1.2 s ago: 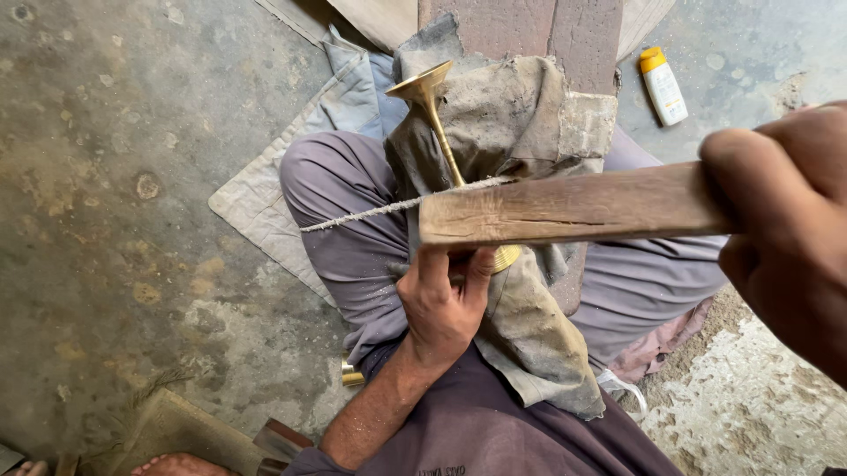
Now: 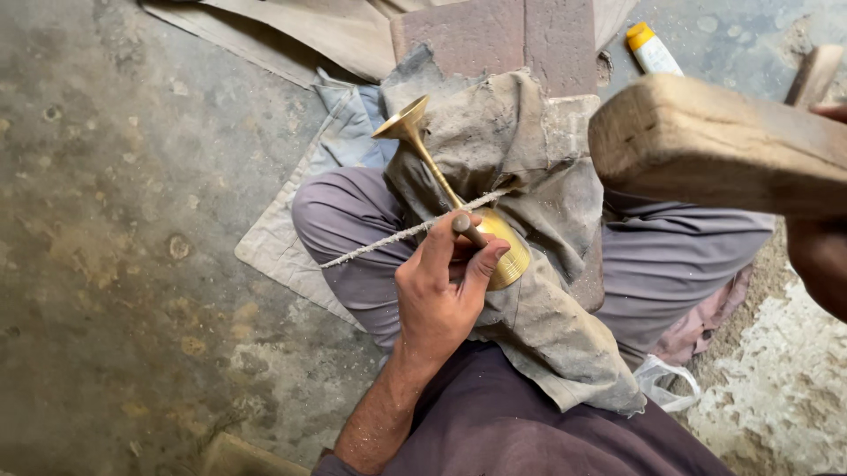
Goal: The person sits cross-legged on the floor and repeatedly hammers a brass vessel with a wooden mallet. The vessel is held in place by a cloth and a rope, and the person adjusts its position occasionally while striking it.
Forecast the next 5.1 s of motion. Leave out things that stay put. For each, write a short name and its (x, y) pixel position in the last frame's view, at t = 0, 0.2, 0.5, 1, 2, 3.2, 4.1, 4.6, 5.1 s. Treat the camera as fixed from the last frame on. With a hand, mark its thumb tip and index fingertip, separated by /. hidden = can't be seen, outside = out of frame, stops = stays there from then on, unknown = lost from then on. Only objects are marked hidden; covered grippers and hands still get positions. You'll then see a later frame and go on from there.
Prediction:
wooden mallet stick: (754, 152) (715, 150) (652, 180) (708, 195) (715, 193) (663, 316) (788, 292) (654, 240) (656, 245)
small metal chisel: (471, 234) (477, 232) (482, 244) (517, 232) (474, 249) (587, 269) (577, 266) hidden hidden
left hand: (501, 245)/(474, 214) (507, 250)/(481, 217) (510, 256)/(484, 223) (529, 261)/(515, 211) (501, 262)/(477, 234) (547, 285)/(582, 265) (545, 277)/(570, 255) (495, 281)/(475, 263) (506, 284)/(484, 254)
right hand: (748, 194)/(761, 144) (741, 183)/(751, 131) (715, 185)/(712, 135) (741, 239)/(742, 202) (686, 240)/(722, 203) (661, 333)/(683, 325) (719, 279)/(744, 254) (737, 234)/(738, 197) (762, 212)/(751, 171)

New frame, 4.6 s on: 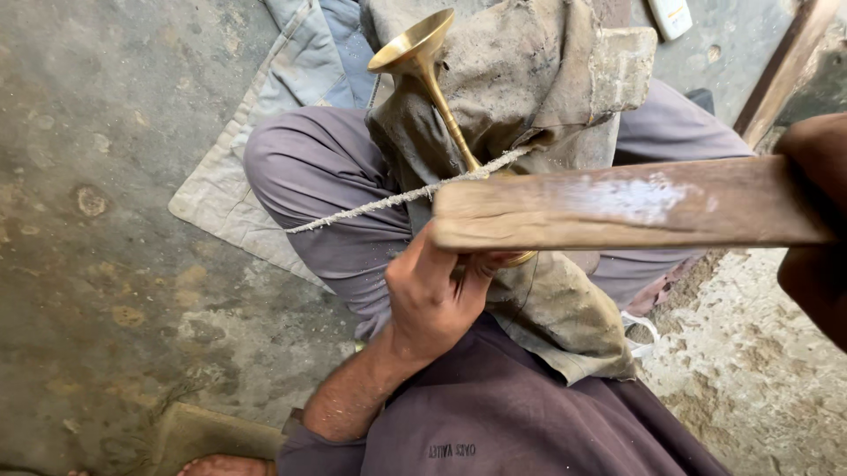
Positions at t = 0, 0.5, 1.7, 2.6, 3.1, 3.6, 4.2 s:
wooden mallet stick: (662, 205) (663, 210) (748, 139) (694, 124) (675, 185) (530, 211) (525, 215)
small metal chisel: hidden hidden (561, 186) (501, 183) (463, 171) (432, 162) (410, 160)
long-stemmed brass goblet: (470, 161) (470, 161) (470, 161) (470, 161) (470, 161) (439, 126) (422, 121)
left hand: (497, 251)/(477, 231) (511, 255)/(488, 221) (529, 203)/(571, 173) (512, 205)/(506, 171) (478, 210)/(478, 200) (451, 180)/(431, 143) (432, 178)/(407, 136)
right hand: (752, 202)/(761, 162) (784, 179)/(781, 133) (739, 140)/(773, 98) (690, 143)/(707, 94) (661, 179)/(683, 144) (501, 228)/(539, 185) (490, 239)/(531, 194)

